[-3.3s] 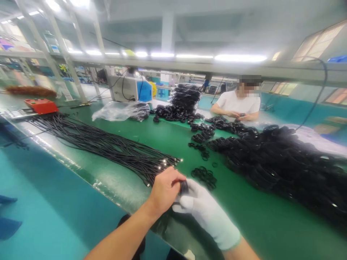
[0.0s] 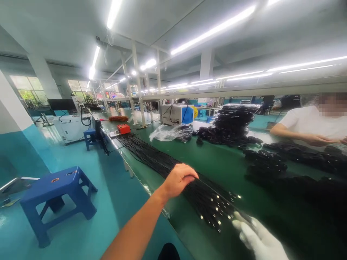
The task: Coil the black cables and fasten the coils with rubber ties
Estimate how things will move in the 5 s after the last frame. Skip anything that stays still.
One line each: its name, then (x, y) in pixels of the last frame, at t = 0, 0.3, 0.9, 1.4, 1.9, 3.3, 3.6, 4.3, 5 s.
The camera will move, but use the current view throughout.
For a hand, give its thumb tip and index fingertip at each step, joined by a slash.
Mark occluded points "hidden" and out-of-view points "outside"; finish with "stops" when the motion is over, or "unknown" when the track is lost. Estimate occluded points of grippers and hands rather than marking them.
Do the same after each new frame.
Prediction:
black cable: (200, 180) (224, 207) (237, 212) (269, 253) outside outside (265, 248) outside (260, 247)
left hand: (195, 178)/(199, 179) (226, 204)/(231, 207) (226, 208)/(228, 212) (262, 242)/(258, 244) unknown
right hand: (241, 220)/(235, 215) (250, 251)/outside (334, 235)/(301, 217) (285, 241)/(252, 227) (305, 238)/(280, 230) outside/(240, 238) unknown

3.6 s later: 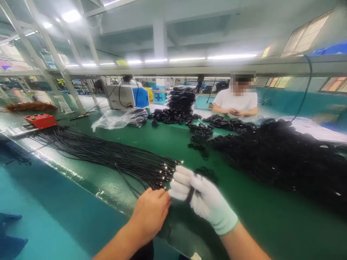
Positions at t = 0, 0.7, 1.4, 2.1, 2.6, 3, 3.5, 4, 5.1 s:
black cable: (190, 194) (177, 227) (185, 196) (181, 221) (188, 213) (184, 208) (179, 213) (181, 234) (182, 224)
left hand: (165, 199)/(167, 204) (171, 198)/(171, 201) (174, 206)/(173, 214) (177, 203)/(171, 203) (181, 197)/(178, 197) (180, 195)/(180, 195) (178, 216)/(179, 206) (175, 224)/(181, 222) (174, 208)/(188, 208)

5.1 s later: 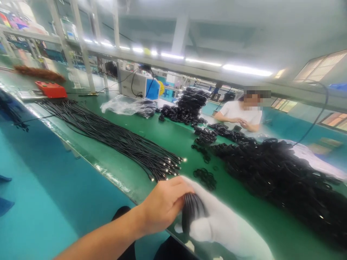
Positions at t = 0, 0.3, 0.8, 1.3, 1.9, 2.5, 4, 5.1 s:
black cable: (192, 209) (193, 198) (191, 197) (193, 196) (225, 185) (221, 180) (200, 189) (207, 185)
black rubber tie: hidden hidden hidden hidden (203, 173) (207, 175) (202, 195) (204, 184)
left hand: (185, 196)/(197, 198) (186, 186)/(191, 183) (185, 188)/(186, 187) (187, 184)/(187, 182) (203, 182)/(204, 183) (209, 177)/(203, 181) (200, 206)/(206, 183) (202, 182)/(212, 178)
right hand: (182, 226)/(176, 187) (191, 200)/(179, 192) (186, 199)/(182, 206) (190, 193)/(185, 192) (223, 172)/(216, 171) (212, 177)/(211, 170) (193, 201)/(199, 173) (202, 200)/(196, 189)

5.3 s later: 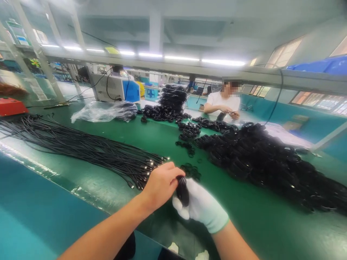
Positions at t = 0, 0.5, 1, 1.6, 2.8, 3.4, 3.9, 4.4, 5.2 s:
black cable: (182, 190) (178, 188) (173, 189) (172, 188) (172, 189) (171, 188) (172, 191) (175, 188) (180, 175)
black rubber tie: (179, 187) (176, 185) hidden hidden hidden hidden (172, 190) (175, 188) (180, 175)
left hand: (173, 179)/(186, 177) (171, 176)/(179, 174) (178, 176)/(179, 173) (175, 188)/(170, 192) (173, 193)/(168, 196) (164, 181)/(173, 181) (166, 179)/(175, 172) (168, 181)/(176, 173) (158, 166)/(160, 163)
right hand: (184, 182)/(174, 189) (186, 171)/(171, 180) (173, 190)/(167, 176) (170, 197)/(165, 186) (168, 202)/(164, 185) (167, 199)/(163, 181) (172, 192)/(165, 182) (179, 175)/(165, 184) (179, 183)/(177, 166)

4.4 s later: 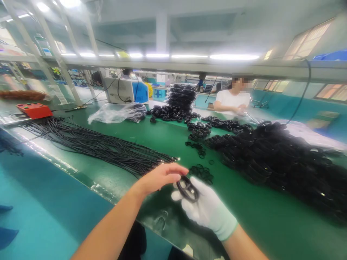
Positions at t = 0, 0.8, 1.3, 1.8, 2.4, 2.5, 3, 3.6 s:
black cable: (188, 189) (192, 176) (196, 134) hidden hidden hidden hidden hidden
black rubber tie: (187, 189) (192, 176) hidden hidden hidden hidden hidden hidden
black cable: hidden hidden hidden hidden (133, 154) (128, 145) (150, 142) (191, 188)
left hand: (180, 182)/(188, 174) (169, 166)/(171, 163) (168, 175)/(173, 176) (172, 177)/(171, 174) (133, 154)/(134, 151) (127, 149)/(130, 148) (146, 145)/(152, 140) (191, 181)/(191, 187)
right hand: (191, 177)/(177, 185) (191, 184)/(188, 167) (198, 131)/(201, 128) (186, 138)/(190, 132) (173, 170)/(176, 159) unknown

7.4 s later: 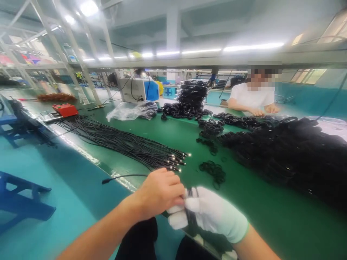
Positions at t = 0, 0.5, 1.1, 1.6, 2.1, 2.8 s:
black cable: (190, 206) (197, 192) (195, 188) (189, 206) (190, 199) (189, 196)
right hand: (187, 202)/(174, 200) (198, 180)/(185, 171) (189, 180)/(182, 173) (186, 197)/(175, 199) unknown

